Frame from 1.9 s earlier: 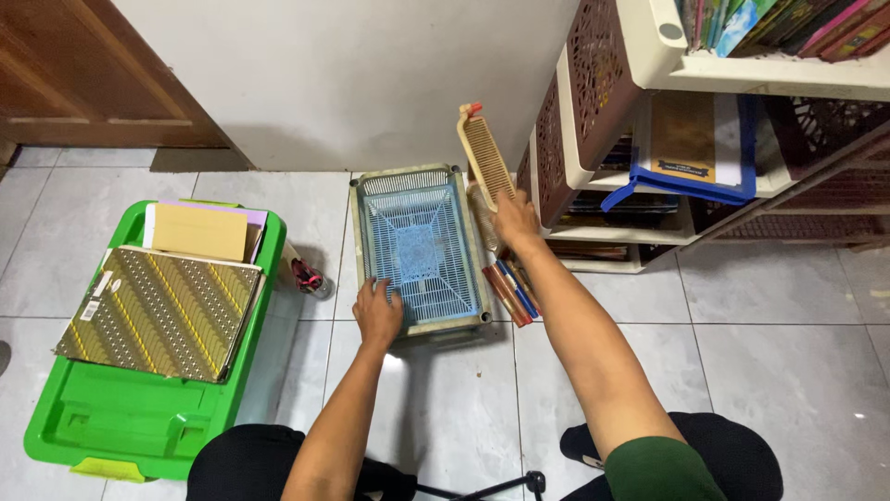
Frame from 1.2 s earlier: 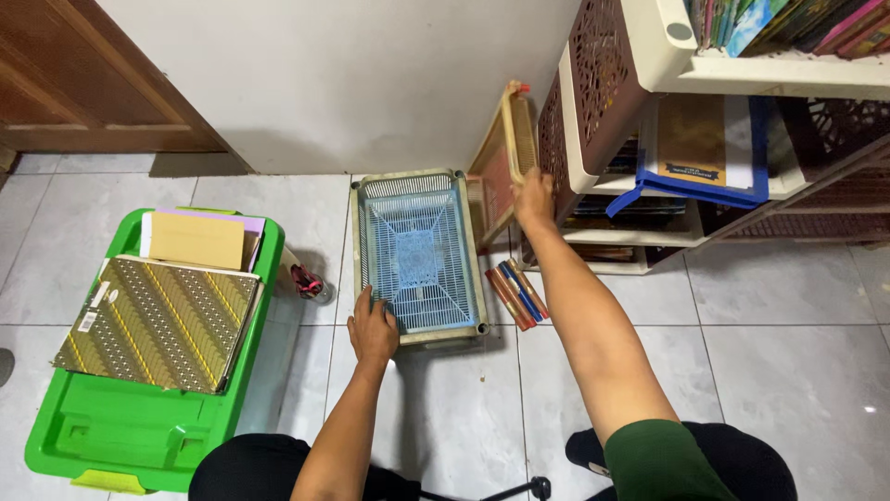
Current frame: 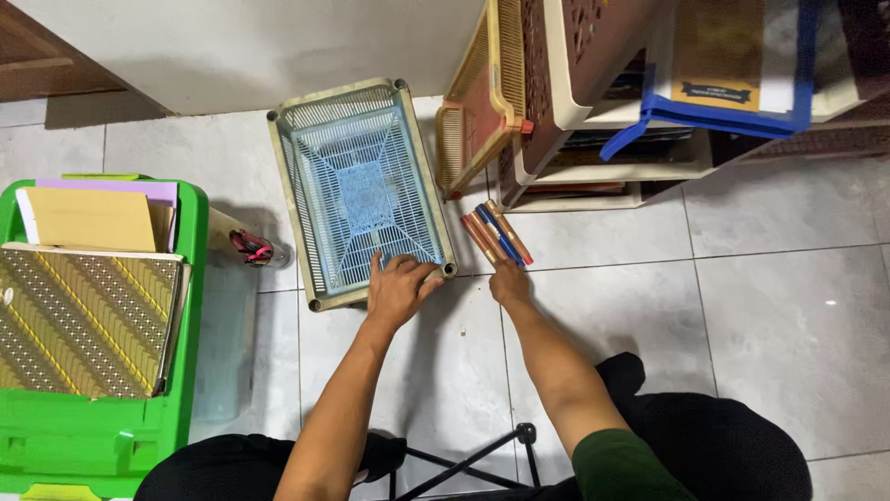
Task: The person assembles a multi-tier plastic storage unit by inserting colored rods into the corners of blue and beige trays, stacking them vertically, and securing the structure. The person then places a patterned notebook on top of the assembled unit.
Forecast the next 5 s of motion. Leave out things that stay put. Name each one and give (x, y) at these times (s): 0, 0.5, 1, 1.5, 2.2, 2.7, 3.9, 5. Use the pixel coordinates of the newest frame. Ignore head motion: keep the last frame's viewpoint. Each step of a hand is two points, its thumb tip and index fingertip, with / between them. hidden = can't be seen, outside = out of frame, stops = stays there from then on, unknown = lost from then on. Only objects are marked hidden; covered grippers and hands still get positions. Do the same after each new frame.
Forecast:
blue rod with tape: (499, 235) (499, 235) (503, 233) (491, 226) (465, 253) (459, 257) (459, 264) (444, 274)
right hand: (496, 273)/(497, 262) (496, 265)/(512, 245) (494, 263)/(516, 252) (468, 249)/(471, 241) (452, 271)/(455, 260) (451, 272)/(455, 263) (441, 257)/(450, 256) (434, 237)/(445, 257)

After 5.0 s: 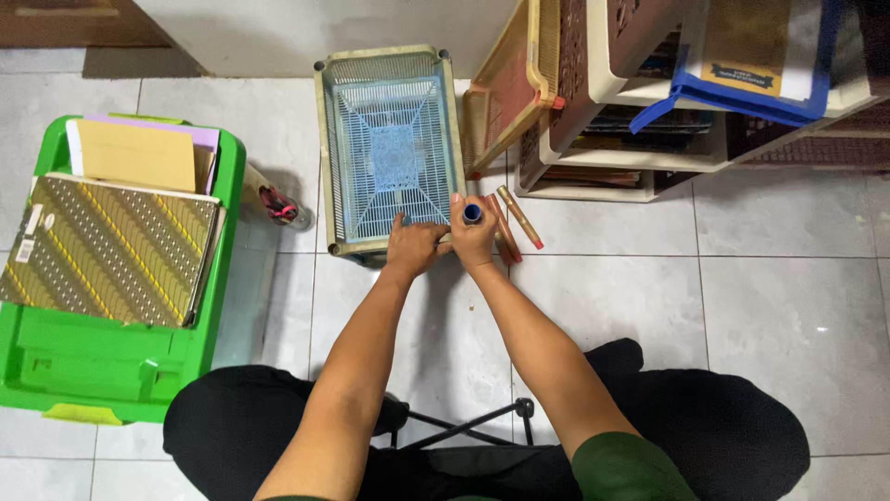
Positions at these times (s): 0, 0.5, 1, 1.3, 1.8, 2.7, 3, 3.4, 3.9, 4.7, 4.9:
blue and beige stacked trays: (394, 153) (389, 143) (384, 134) stops
blue rod with tape: (471, 216) (478, 168) stops
orange rod: (505, 227) (505, 227) (505, 227) (503, 190) (508, 200) (244, 299) (272, 260) (252, 240) (248, 236) (288, 237) (299, 241)
left hand: (455, 247)/(447, 234) (460, 235)/(452, 223) (460, 222)/(450, 210) (460, 218)/(450, 205) (460, 214)/(451, 202) (367, 227)/(347, 216) (379, 242)/(365, 224) stops
right hand: (455, 197)/(464, 218) (498, 223)/(492, 214) (504, 251)/(506, 241) (501, 249)/(516, 241) (500, 257)/(516, 247) (410, 215)/(419, 196) (384, 220)/(385, 203) (367, 219)/(370, 211) (358, 232)/(366, 225) stops

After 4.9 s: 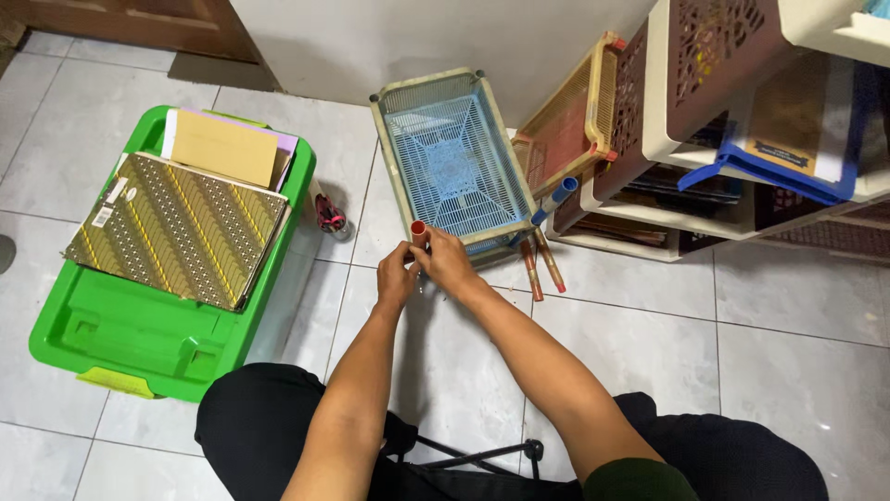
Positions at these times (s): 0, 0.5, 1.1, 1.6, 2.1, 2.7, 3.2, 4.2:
blue and beige stacked trays: (449, 164) (458, 164) (455, 169) (451, 169) (448, 177) (435, 146) (456, 145) (459, 77)
blue rod with tape: (553, 200) (553, 200) (553, 200) (553, 200) (553, 200) (520, 295) (482, 337) outside
orange rod: (419, 235) (433, 236) (435, 231) (435, 231) (435, 231) (370, 292) (328, 299) (245, 69)
left hand: (422, 260)/(415, 249) (426, 264)/(418, 253) (420, 273)/(406, 246) (422, 243)/(400, 239) (404, 241)/(387, 244) (377, 254)/(356, 243) (350, 243)/(330, 220) (327, 114)/(276, 98)
right hand: (412, 247)/(419, 239) (418, 250)/(425, 236) (517, 227)/(518, 218) (526, 225)/(539, 217) (518, 251)/(520, 235) (517, 145)/(523, 134) (553, 87)/(595, 38) (584, 77)/(595, 85)

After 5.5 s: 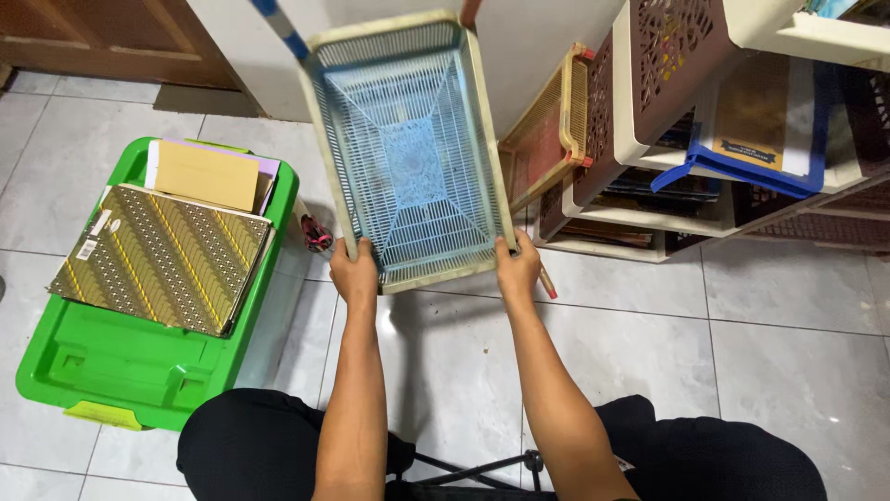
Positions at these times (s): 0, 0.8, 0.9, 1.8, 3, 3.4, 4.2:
blue and beige stacked trays: (409, 156) (431, 191) (432, 188) (436, 178) stops
blue rod with tape: (280, 24) (369, 81) (369, 78) (371, 60) stops
orange rod: (470, 11) (492, 81) (492, 76) (493, 62) stops
orange rod with tape: (521, 274) (521, 274) (521, 274) (521, 269) (520, 232) (511, 231) (504, 231)
left hand: (365, 239)/(360, 242) (386, 242)/(366, 229) (397, 242)/(377, 225) (481, 256)/(480, 252) (486, 255)/(488, 241) stops
right hand: (500, 238)/(506, 230) (488, 254)/(501, 252) (486, 248)/(500, 247) (507, 307)/(511, 294) (533, 220)/(540, 216) (516, 220)/(525, 214) (496, 226)/(507, 222)

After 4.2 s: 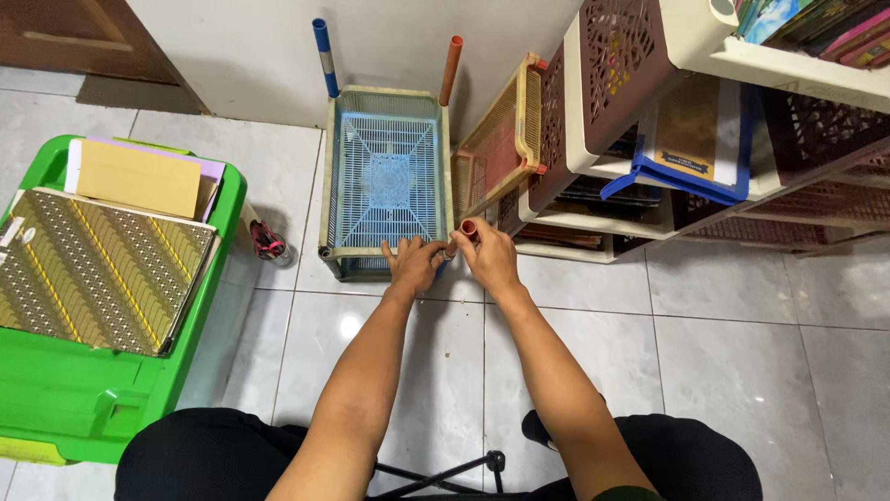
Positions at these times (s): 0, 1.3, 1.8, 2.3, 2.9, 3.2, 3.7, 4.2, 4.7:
orange rod with tape: (460, 238) (468, 232) (465, 232) (467, 218) stops
tan taped rod with red tip: hidden hidden hidden (497, 266) (494, 269) (494, 264) (518, 237) (443, 170) (410, 198)
left hand: (440, 257)/(446, 248) (442, 261)/(446, 253) (443, 259)/(447, 249) (440, 258)/(444, 248) (447, 255)/(451, 245) (453, 254)/(454, 242) (438, 233)/(441, 228) (449, 191)/(455, 187) (399, 227)/(399, 208)
right hand: (453, 232)/(463, 228) (457, 229)/(467, 226) (460, 241)/(469, 226) (495, 297)/(500, 290) (494, 299)/(496, 296) (500, 275)/(508, 279) (535, 246)/(541, 257) (463, 231)/(469, 233) (397, 200)/(405, 167)

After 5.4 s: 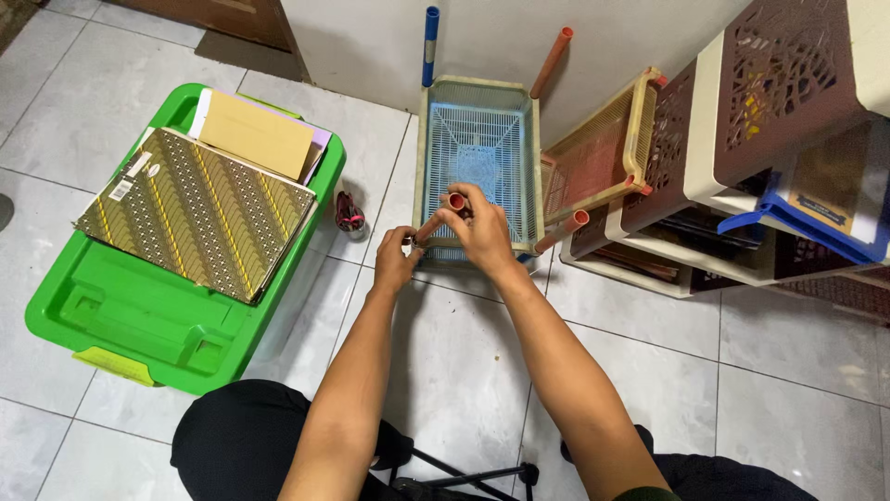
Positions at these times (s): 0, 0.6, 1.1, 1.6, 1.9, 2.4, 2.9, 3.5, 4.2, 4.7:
blue and beige stacked trays: (477, 167) (479, 167) (478, 169) (477, 168) (480, 170) (481, 172) (484, 177) (485, 187) (490, 232) (492, 264)
tan taped rod with red tip: (438, 218) (430, 221) (426, 221) (424, 221) (426, 226) (424, 222) (434, 240) stops
left hand: (421, 254)/(414, 234) (426, 250)/(417, 234) (425, 250)/(416, 229) (423, 250)/(417, 227) (424, 250)/(418, 228) (424, 251)/(420, 227) (440, 265)/(434, 247) (461, 289)/(455, 275) (439, 271)/(432, 245) (429, 255)/(404, 250)
right hand: (440, 211)/(451, 189) (423, 217)/(432, 193) (417, 221)/(423, 206) (413, 222)/(422, 209) (416, 223)/(423, 212) (415, 221)/(425, 212) (458, 254)/(467, 244) (489, 260)/(486, 267) (505, 310)/(501, 308) (549, 330)/(547, 332)

